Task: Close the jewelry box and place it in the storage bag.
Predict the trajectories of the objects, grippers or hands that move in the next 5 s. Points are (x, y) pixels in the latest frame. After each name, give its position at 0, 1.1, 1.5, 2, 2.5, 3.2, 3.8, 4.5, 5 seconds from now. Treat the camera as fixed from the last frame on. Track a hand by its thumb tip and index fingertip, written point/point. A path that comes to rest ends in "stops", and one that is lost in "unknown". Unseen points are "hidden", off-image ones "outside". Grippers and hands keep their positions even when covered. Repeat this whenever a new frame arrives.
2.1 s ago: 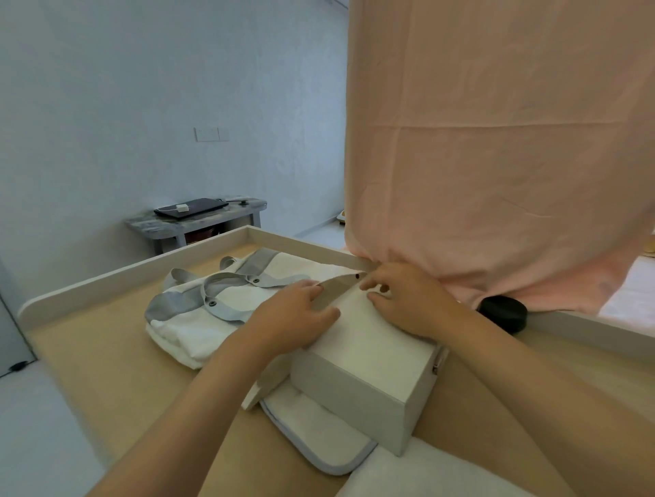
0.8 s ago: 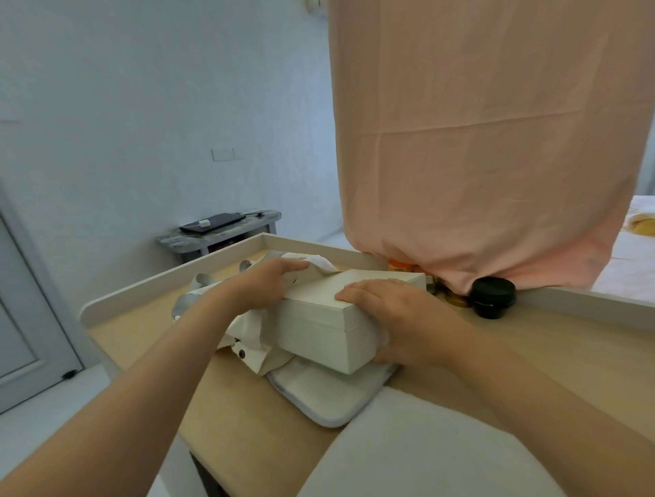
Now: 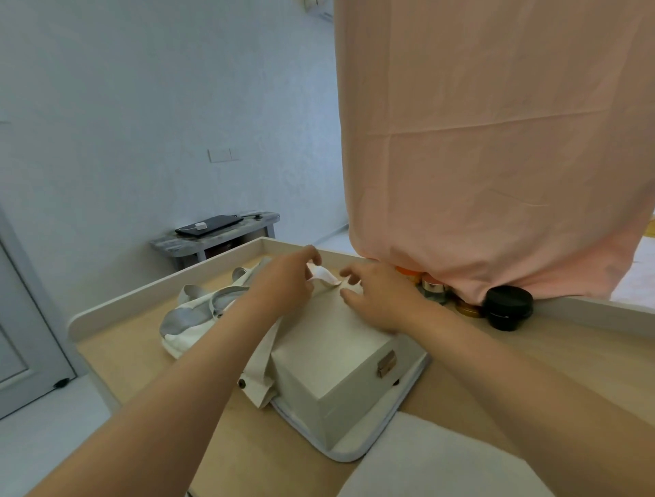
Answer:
cream jewelry box with metal clasp: (336, 357) (336, 357) (336, 357) (348, 351) (320, 335) (308, 334) (299, 333) (285, 321) (276, 329)
cream canvas bag with gray straps: (230, 313) (250, 308) (256, 311) (250, 319) (243, 322) (246, 320) (246, 320) (250, 311) (240, 311)
left hand: (310, 279)/(319, 265) (336, 268)/(346, 269) (322, 298)/(346, 274) (295, 309)/(313, 298) (297, 288)/(318, 285) (262, 316)/(303, 298) (304, 292)/(314, 263) (316, 252)/(323, 258) (304, 272)/(317, 272)
right hand: (340, 289)/(338, 273) (383, 266)/(381, 264) (372, 308)/(365, 304) (366, 410)/(328, 347) (337, 372)/(301, 323) (318, 364)/(283, 311) (331, 347)/(315, 302) (320, 326)/(298, 292) (321, 318)/(311, 295)

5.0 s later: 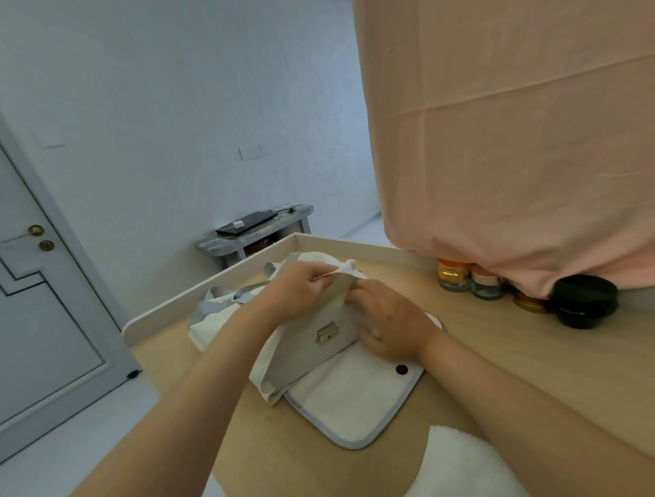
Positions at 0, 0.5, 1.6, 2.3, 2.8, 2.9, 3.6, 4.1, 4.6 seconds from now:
cream jewelry box with metal clasp: (312, 333) (364, 313) (341, 330) (348, 318) (323, 288) (324, 287) (324, 280) (345, 317) (314, 324)
cream canvas bag with gray straps: (271, 320) (291, 320) (300, 322) (294, 322) (302, 325) (302, 323) (308, 324) (315, 330) (315, 335)
left hand: (336, 275)/(350, 273) (361, 314)/(362, 265) (312, 337)/(332, 321) (333, 338)/(337, 288) (312, 317)/(306, 270) (314, 315)/(306, 268) (307, 316)/(301, 274) (336, 336)/(333, 307) (280, 260)/(292, 258)
right hand: (358, 322)/(346, 297) (376, 292)/(373, 291) (372, 323)/(363, 305) (365, 328)/(354, 279) (367, 328)/(367, 322) (365, 333)/(350, 318) (406, 333)/(386, 332) (378, 336)/(382, 339) (337, 354)/(300, 309)

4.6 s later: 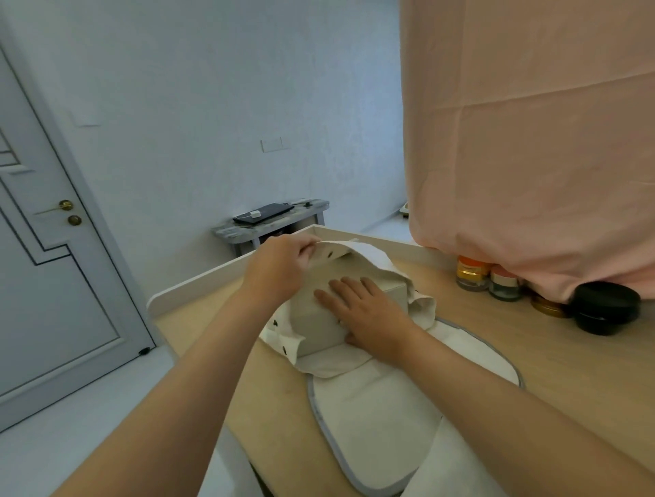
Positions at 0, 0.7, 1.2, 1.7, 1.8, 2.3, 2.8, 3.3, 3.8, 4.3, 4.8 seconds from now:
cream jewelry box with metal clasp: (333, 310) (339, 311) (330, 327) (332, 314) (332, 312) (334, 300) (339, 277) hidden hidden hidden hidden
cream canvas bag with gray straps: (338, 318) (327, 307) (332, 297) (337, 293) (336, 294) (332, 303) (319, 292) (323, 285) (327, 293) (344, 306) (352, 311)
left hand: (310, 243)/(320, 242) (338, 273)/(356, 243) (388, 322)/(393, 320) (382, 316)/(383, 283) (386, 313)/(402, 300) (329, 248)/(343, 243) (328, 232)/(337, 244) (340, 279)/(341, 280) (335, 313)/(341, 270) (403, 346)/(409, 315) (464, 390)/(444, 362)
right hand: (354, 340)/(323, 293) (359, 302)/(353, 292) (411, 263)/(407, 271) (413, 260)/(416, 273) (408, 261)/(414, 274) (354, 307)/(346, 290) (326, 301)/(308, 285) (351, 297)/(351, 306) (370, 329)/(362, 305) (439, 363)/(418, 333) (470, 385)/(466, 375)

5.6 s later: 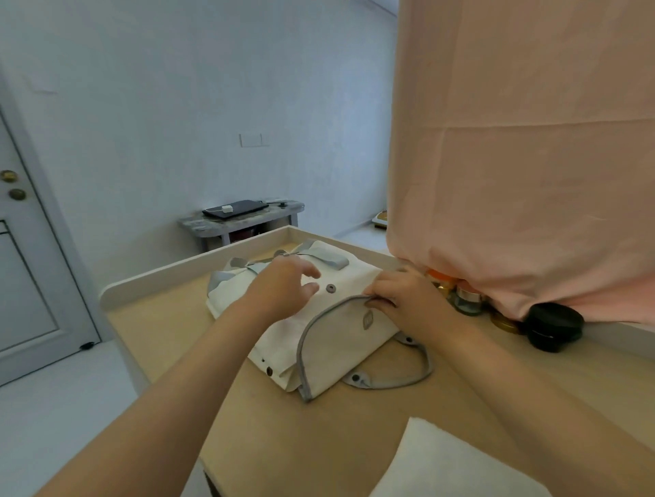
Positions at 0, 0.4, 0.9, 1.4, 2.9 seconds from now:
cream canvas bag with gray straps: (312, 313) (305, 313) (300, 305) (304, 305) (308, 310)
left hand: (319, 283)/(319, 272) (333, 289)/(327, 287) (330, 285)/(334, 282) (328, 286)/(334, 284) (325, 286)/(318, 263)
right hand: (369, 303)/(364, 298) (347, 291)/(346, 296) (339, 280)/(343, 286) (343, 287)/(342, 286) (332, 288)/(330, 257)

